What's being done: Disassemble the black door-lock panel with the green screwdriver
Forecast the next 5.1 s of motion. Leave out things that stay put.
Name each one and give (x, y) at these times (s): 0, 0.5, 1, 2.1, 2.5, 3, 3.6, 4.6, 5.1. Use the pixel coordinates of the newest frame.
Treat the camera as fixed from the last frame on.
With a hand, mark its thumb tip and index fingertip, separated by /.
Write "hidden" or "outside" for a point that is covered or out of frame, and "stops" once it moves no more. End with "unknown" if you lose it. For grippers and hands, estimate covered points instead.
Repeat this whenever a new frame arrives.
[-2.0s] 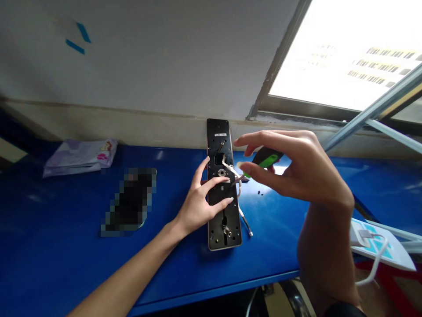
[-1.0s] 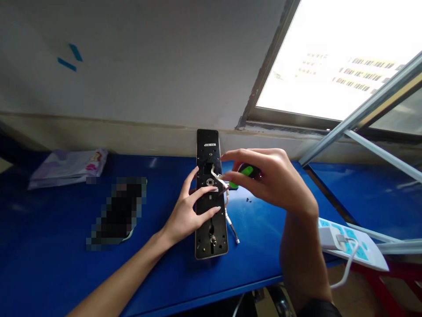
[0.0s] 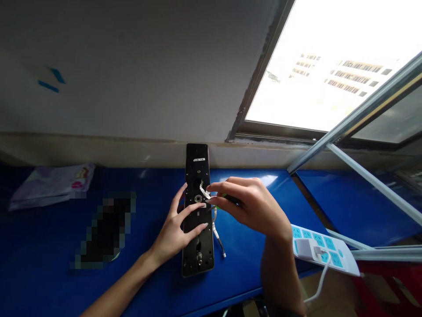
green and black screwdriver: (228, 202) (222, 203) (223, 205) (220, 213) (220, 211) (219, 206) (221, 208) (223, 201) (222, 194)
right hand: (211, 201)/(206, 193) (208, 207)/(201, 192) (212, 211)/(200, 187) (218, 208)/(195, 189) (211, 206)/(201, 198) (213, 208)/(193, 190) (218, 209)/(200, 194) (216, 191)/(205, 184) (215, 199)/(203, 181)

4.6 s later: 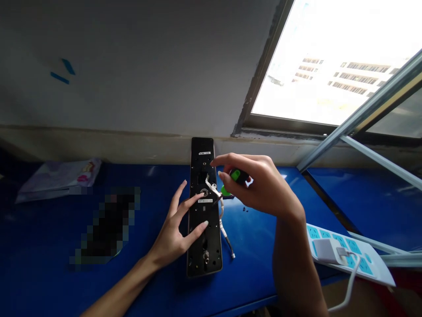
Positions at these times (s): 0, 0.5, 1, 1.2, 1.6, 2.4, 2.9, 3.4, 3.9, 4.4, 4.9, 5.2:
green and black screwdriver: (231, 185) (229, 178) (234, 180) (232, 178) (238, 180) (306, 182) (283, 175) (288, 178) (290, 179) (251, 180) (229, 178) (230, 175)
small black screw: hidden hidden hidden hidden (213, 200) (250, 205) (246, 203) hidden hidden hidden hidden hidden
left hand: (204, 221)/(203, 195) (205, 222)/(208, 202) (207, 220)/(209, 201) (207, 216)/(208, 201) (208, 211)/(210, 199) (249, 202)/(247, 206) (240, 197)/(242, 205) (239, 199)/(244, 209) (241, 199)/(247, 205) (210, 196)/(219, 194) (187, 213)/(198, 202) (190, 216)/(200, 201)
right hand: (223, 174)/(210, 168) (222, 184)/(209, 163) (229, 178)/(213, 164) (216, 183)/(209, 166) (239, 183)/(218, 158) (301, 181)/(287, 155) (280, 176)/(264, 155) (286, 179)/(270, 157) (287, 178)/(272, 158) (248, 179)/(236, 160) (228, 181)/(215, 165) (228, 177)/(218, 163)

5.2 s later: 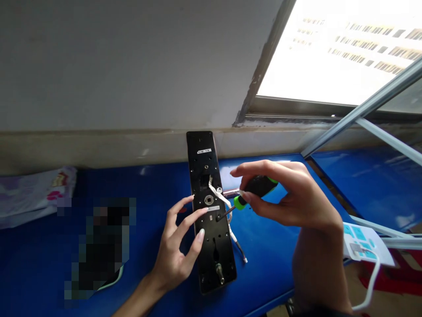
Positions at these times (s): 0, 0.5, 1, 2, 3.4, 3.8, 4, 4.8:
green and black screwdriver: (248, 195) (249, 218) (220, 249) outside (220, 316) outside (222, 316) outside
left hand: (196, 229)/(206, 212) (196, 240)/(209, 223) (196, 253)/(211, 239) (190, 259)/(210, 245) (214, 261)/(208, 215) stops
right hand: (244, 195)/(231, 180) (243, 214)/(228, 197) (214, 243)/(189, 232) outside/(162, 313) outside/(179, 299) outside outside/(195, 298) outside/(187, 299)

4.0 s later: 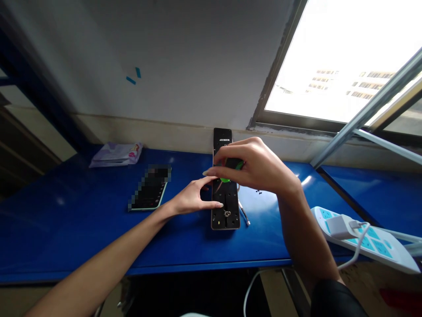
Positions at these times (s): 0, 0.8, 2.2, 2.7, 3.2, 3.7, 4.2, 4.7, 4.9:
right hand: (209, 171)/(215, 170) (208, 171)/(212, 167) (232, 174)/(210, 159) (230, 169)/(211, 161) (216, 174)/(215, 163) (234, 170)/(210, 155) (224, 167)/(213, 161) (218, 175)/(213, 164) (217, 176)/(216, 168)

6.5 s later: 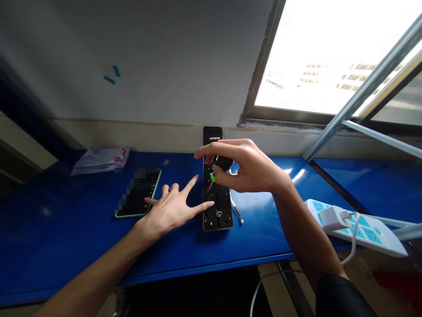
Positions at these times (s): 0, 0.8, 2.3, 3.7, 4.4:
green and black screwdriver: (218, 172) (220, 172) (219, 171) (278, 146) (301, 144)
small black screw: hidden hidden (207, 192) (245, 178) (252, 186)
left hand: (212, 200)/(194, 176) (213, 202)/(201, 182) (213, 199)/(200, 200) (244, 181)/(243, 182) (245, 184)/(250, 190)
right hand: (218, 166)/(194, 160) (208, 172)/(195, 163) (217, 166)/(197, 157) (277, 144)/(261, 130) (299, 140)/(286, 126)

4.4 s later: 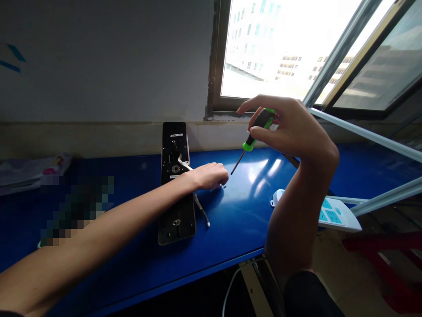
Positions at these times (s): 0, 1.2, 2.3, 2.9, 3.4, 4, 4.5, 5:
green and black screwdriver: (254, 137) (189, 162) (139, 222) (127, 243) (130, 251) (145, 242) (142, 233) (121, 270)
left hand: (215, 183)/(221, 189) (176, 249)/(188, 196) (162, 262)/(167, 230) (163, 261)/(169, 231) (165, 258)/(166, 204) (158, 224)/(148, 184) (156, 238)/(164, 206) (157, 242)/(170, 212)
right hand: (252, 133)/(236, 118) (183, 165)/(166, 146) (126, 223)/(110, 196) (112, 249)/(95, 225) (88, 255)/(109, 238) (122, 230)/(85, 221) (85, 253)/(88, 238) (119, 258)/(63, 254)

